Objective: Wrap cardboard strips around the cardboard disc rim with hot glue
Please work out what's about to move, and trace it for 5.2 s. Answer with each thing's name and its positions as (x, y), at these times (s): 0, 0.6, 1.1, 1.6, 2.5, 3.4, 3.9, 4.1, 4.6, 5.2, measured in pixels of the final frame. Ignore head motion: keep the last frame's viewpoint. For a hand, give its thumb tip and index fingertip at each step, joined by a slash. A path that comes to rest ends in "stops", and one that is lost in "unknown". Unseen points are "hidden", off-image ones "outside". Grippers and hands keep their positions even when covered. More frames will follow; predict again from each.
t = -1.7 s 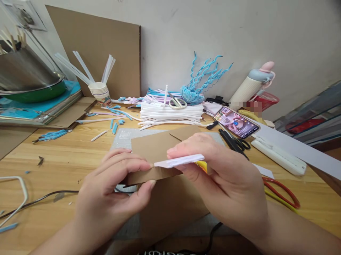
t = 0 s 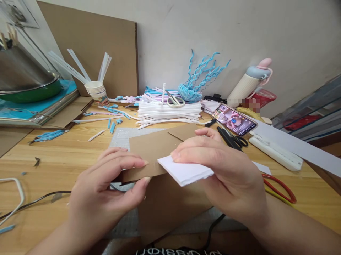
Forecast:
cardboard disc with rim strip: (149, 170) (153, 169) (155, 174) (157, 182) (153, 177) (149, 172) (151, 174) (151, 174) (153, 176) (150, 175)
white folded paper piece: (185, 171) (204, 125) (189, 136) (204, 145) (227, 134) (185, 199) (191, 197) (193, 198) (203, 195) (210, 185)
left hand: (141, 174)/(143, 168) (141, 175)/(142, 170) (145, 183)/(148, 179) (142, 197)/(148, 193) (139, 188)/(143, 182) (134, 175)/(138, 170) (136, 177)/(139, 174) (138, 180)/(140, 175) (137, 183)/(141, 177) (132, 180)/(138, 174)
right hand: (190, 157)/(176, 169) (201, 128)/(203, 126) (190, 141)/(184, 139) (196, 145)/(199, 139) (214, 141)/(237, 128) (194, 205)/(178, 205) (194, 207)/(198, 215) (195, 211)/(194, 211) (210, 201)/(199, 206) (210, 184)/(205, 189)

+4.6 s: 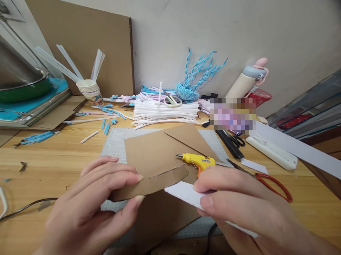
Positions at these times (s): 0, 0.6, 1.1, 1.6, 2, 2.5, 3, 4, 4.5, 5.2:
cardboard disc with rim strip: (148, 181) (145, 180) (141, 175) (138, 171) (137, 170) (141, 175) (141, 175) (140, 175) (139, 174) (158, 198)
white folded paper piece: (202, 203) (209, 192) (206, 168) (205, 160) (213, 161) (208, 181) (209, 168) (276, 151) (267, 170) (270, 173)
left hand: (131, 190)/(136, 184) (126, 186)/(132, 180) (120, 176)/(125, 169) (119, 172)/(123, 167) (116, 171)/(120, 165) (120, 180)/(123, 172) (121, 179)/(124, 171) unknown
right hand: (209, 210)/(199, 217) (209, 190)/(205, 199) (202, 169)/(207, 170) (202, 161)/(205, 159) (211, 164)/(214, 161) (207, 185)/(210, 189) (207, 170)/(211, 170) (277, 153)/(288, 151) (279, 175)/(271, 173) (175, 230)/(181, 204)

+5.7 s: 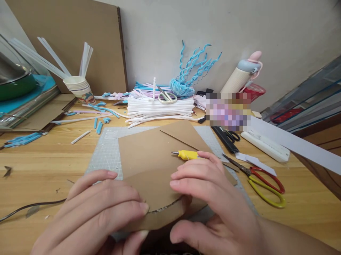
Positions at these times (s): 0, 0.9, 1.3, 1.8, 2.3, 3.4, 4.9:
cardboard disc with rim strip: (150, 197) (140, 170) (136, 171) (150, 166) (154, 168) (165, 184) (167, 223)
left hand: (129, 221)/(135, 215) (123, 172)/(121, 168) (127, 163)/(127, 149) (143, 159)/(139, 136) (153, 157)/(145, 148) (142, 189)/(157, 176) unknown
right hand: (167, 233)/(172, 196) (176, 172)/(172, 151) (144, 167)/(141, 139) (157, 124)/(136, 129) (165, 160)/(157, 157) (181, 183)/(170, 183) (184, 234)/(181, 216)

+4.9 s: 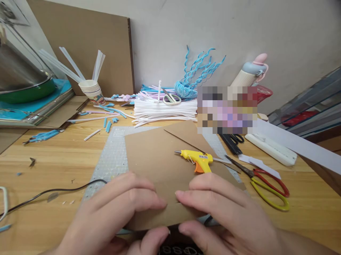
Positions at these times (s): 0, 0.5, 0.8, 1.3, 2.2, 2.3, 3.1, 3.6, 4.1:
cardboard disc with rim strip: (168, 207) (162, 172) (161, 174) (161, 170) (160, 167) (161, 166) (154, 172) (159, 182) (156, 217)
right hand: (182, 216)/(180, 202) (174, 173)/(167, 165) (176, 166)/(168, 165) (182, 164)/(174, 159) (185, 163)/(178, 163) (185, 165)/(178, 163) (179, 172)/(173, 162) (177, 185)/(172, 177) (199, 236)/(189, 222)

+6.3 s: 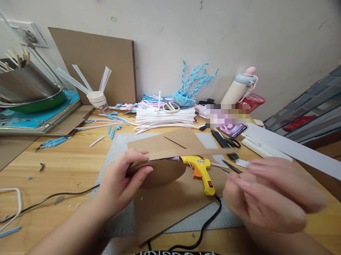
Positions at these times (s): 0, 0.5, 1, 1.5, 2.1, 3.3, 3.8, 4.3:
cardboard disc with rim strip: (158, 169) (147, 162) (148, 166) (151, 170) (151, 172) (150, 170) (151, 171) (152, 173)
yellow hot glue gun: (201, 168) (200, 167) (218, 162) (211, 167) (194, 169) (216, 181) (206, 202) (248, 182)
left hand: (144, 167)/(146, 159) (131, 154)/(126, 147) (134, 154)/(132, 149) (139, 165)/(139, 158) (143, 169)/(144, 165) (142, 169)/(142, 164) (145, 171)/(147, 167) (146, 172)/(147, 170)
right hand: (220, 170)/(219, 169) (201, 177)/(207, 179) (211, 171)/(204, 171) (200, 180)/(190, 180) (204, 162)/(188, 184) (206, 192)/(202, 185) (215, 208)/(198, 183) (231, 201)/(229, 177)

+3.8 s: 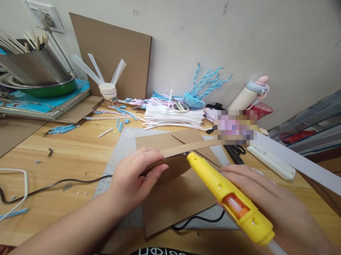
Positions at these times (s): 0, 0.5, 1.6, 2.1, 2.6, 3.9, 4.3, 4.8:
yellow hot glue gun: (230, 198) (272, 182) (264, 231) (280, 228) hidden (244, 178) (244, 179) (244, 174)
left hand: (162, 165)/(166, 160) (164, 166)/(167, 163) (153, 154)/(150, 145) (153, 154)/(150, 145) (155, 158)/(155, 149) (163, 165)/(168, 161) stops
right hand: (230, 206)/(218, 180) (248, 201)/(245, 178) (252, 212)/(257, 228) (261, 214)/(269, 251) unknown

